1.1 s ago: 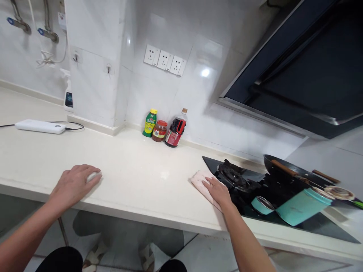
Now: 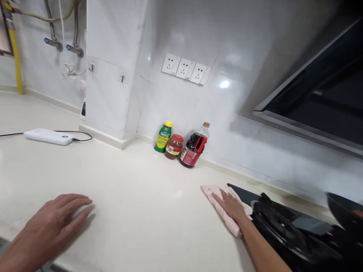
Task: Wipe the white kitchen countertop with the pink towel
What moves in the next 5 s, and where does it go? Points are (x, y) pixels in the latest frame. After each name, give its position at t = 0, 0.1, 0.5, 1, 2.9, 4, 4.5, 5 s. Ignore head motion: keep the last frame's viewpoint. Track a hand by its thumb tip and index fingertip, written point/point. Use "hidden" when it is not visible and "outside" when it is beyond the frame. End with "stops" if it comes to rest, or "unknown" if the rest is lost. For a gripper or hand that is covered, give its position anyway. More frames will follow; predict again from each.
pink towel: (226, 207) (214, 203) (164, 187) (208, 203) (224, 208) (121, 170) (133, 179) (204, 198)
left hand: (87, 213)/(93, 205) (87, 214)/(94, 205) (91, 217)/(95, 205) (87, 210)/(90, 202) (57, 192)/(61, 186) (51, 192)/(57, 188) (47, 186)/(51, 187) (53, 190)/(55, 188)

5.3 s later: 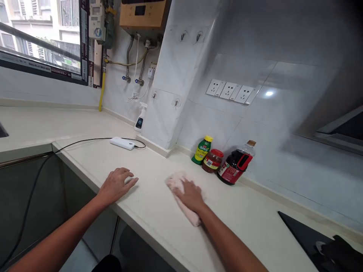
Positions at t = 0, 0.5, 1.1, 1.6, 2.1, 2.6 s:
pink towel: (185, 196) (208, 214) outside (155, 226) outside outside
left hand: (136, 179)/(133, 178) (147, 189)/(144, 185) (151, 192)/(147, 187) (147, 186)/(145, 184) (149, 188)/(145, 185) (151, 190)/(146, 186)
right hand: (175, 190)/(181, 181) (203, 207)/(205, 198) (252, 250)/(263, 242) (145, 254)/(150, 216) outside outside

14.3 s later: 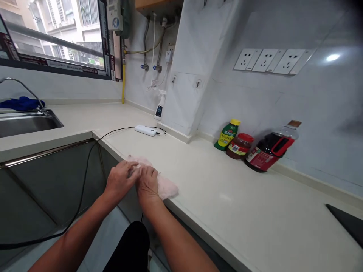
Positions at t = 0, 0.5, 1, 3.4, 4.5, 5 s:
pink towel: (151, 177) (184, 208) outside (251, 268) (286, 258) (278, 257)
left hand: (138, 171)/(139, 167) (159, 167)/(161, 165) (181, 177)/(180, 173) unknown
right hand: (135, 181)/(141, 170) (180, 211)/(175, 196) outside (243, 262)/(245, 241) (266, 254)/(268, 227) (280, 264)/(267, 239)

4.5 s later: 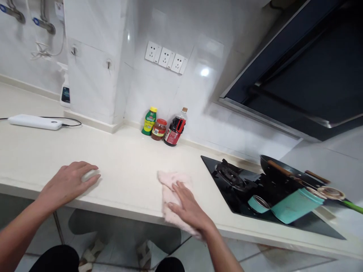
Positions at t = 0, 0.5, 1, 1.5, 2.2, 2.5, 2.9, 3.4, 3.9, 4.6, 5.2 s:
pink towel: (179, 200) (175, 202) (212, 201) (194, 200) (161, 197) (209, 194) (176, 177) (163, 202) (222, 217) (138, 207) (229, 225)
left hand: (97, 176)/(97, 171) (106, 181)/(108, 175) (132, 194)/(134, 184) (132, 195)/(133, 185) (132, 190)/(132, 177) (134, 192)/(134, 182) (132, 188)/(132, 176) (130, 183)/(132, 174) (134, 187)/(134, 180) (131, 184)/(132, 178) (135, 188)/(134, 180)
right hand: (169, 205)/(172, 186) (175, 206)/(171, 194) (209, 202)/(210, 193) unknown

